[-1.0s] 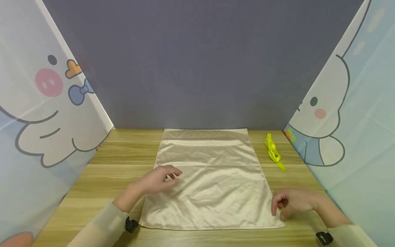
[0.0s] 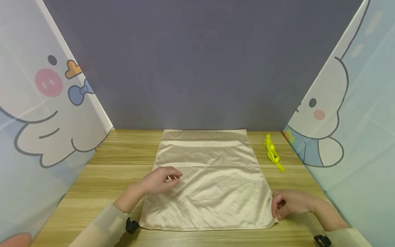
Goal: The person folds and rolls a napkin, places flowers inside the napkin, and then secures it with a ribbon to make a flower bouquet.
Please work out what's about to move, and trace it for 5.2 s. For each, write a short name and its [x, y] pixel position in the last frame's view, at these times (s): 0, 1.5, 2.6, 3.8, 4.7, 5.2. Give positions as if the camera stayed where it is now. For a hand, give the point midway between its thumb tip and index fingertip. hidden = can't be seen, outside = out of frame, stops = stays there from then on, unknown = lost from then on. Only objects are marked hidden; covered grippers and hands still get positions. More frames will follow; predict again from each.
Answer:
beige satin napkin: [208, 174] [199, 170] [199, 168] [188, 160] [181, 158] [181, 159]
left hand: [179, 182] [211, 205] [204, 194] [163, 162] [156, 162] [152, 163]
right hand: [280, 221] [253, 161] [246, 144] [195, 106] [178, 113] [167, 117]

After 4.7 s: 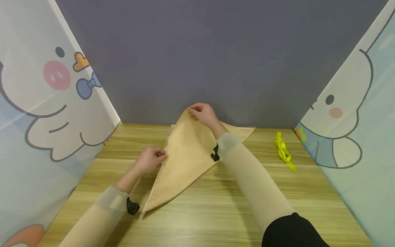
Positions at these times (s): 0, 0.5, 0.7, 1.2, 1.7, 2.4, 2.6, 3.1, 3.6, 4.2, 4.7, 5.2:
left hand: [164, 158] [160, 160] [159, 162] [158, 161] [161, 162] [162, 165] [163, 166] [165, 187] [167, 185] [160, 197] [157, 200] [169, 178]
right hand: [187, 109] [176, 113] [172, 120] [186, 147] [187, 146] [195, 146] [205, 144] [218, 150] unknown

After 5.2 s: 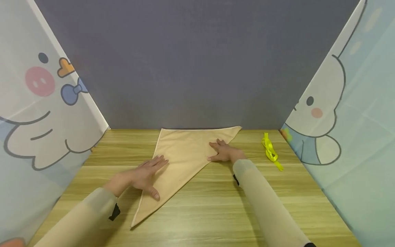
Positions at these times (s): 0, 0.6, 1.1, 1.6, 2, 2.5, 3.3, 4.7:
left hand: [160, 182] [166, 179] [168, 181] stops

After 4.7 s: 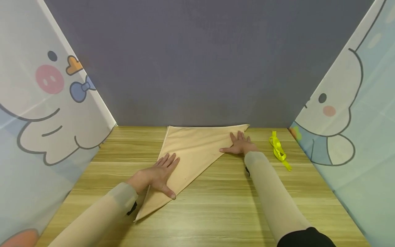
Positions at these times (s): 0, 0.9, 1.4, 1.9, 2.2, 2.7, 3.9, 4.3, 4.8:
left hand: [175, 180] [185, 180] [187, 179] [171, 175] [160, 191] [152, 220] [157, 201] [156, 197] [159, 198]
right hand: [227, 141] [233, 143] [234, 143] [219, 150] [204, 173] [180, 199] [171, 205] [169, 206] [169, 210]

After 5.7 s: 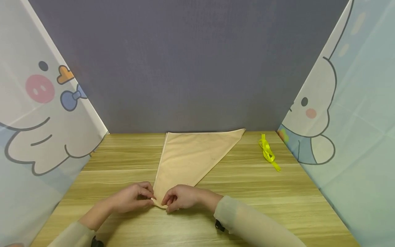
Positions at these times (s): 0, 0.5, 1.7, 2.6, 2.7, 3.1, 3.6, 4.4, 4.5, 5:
left hand: [150, 208] [150, 203] [153, 206] [155, 196] [156, 196] [158, 194] [154, 200] [155, 201] [156, 200] [158, 197]
right hand: [163, 215] [163, 212] [165, 213] [167, 208] [167, 206] [167, 209] [168, 210] [168, 216] stops

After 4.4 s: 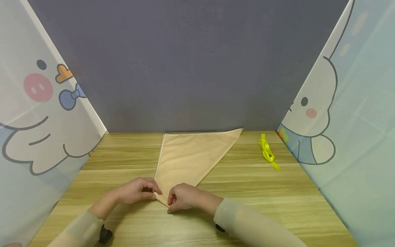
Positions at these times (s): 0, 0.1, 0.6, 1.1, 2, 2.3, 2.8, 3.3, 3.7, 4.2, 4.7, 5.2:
left hand: [155, 201] [155, 200] [157, 196] [159, 195] [160, 195] [158, 197] [159, 195] [159, 194] [161, 190] stops
right hand: [167, 216] [167, 215] [168, 213] [170, 209] [171, 207] [171, 207] [170, 207] [170, 205] [172, 203] [171, 206] [169, 207] [171, 203]

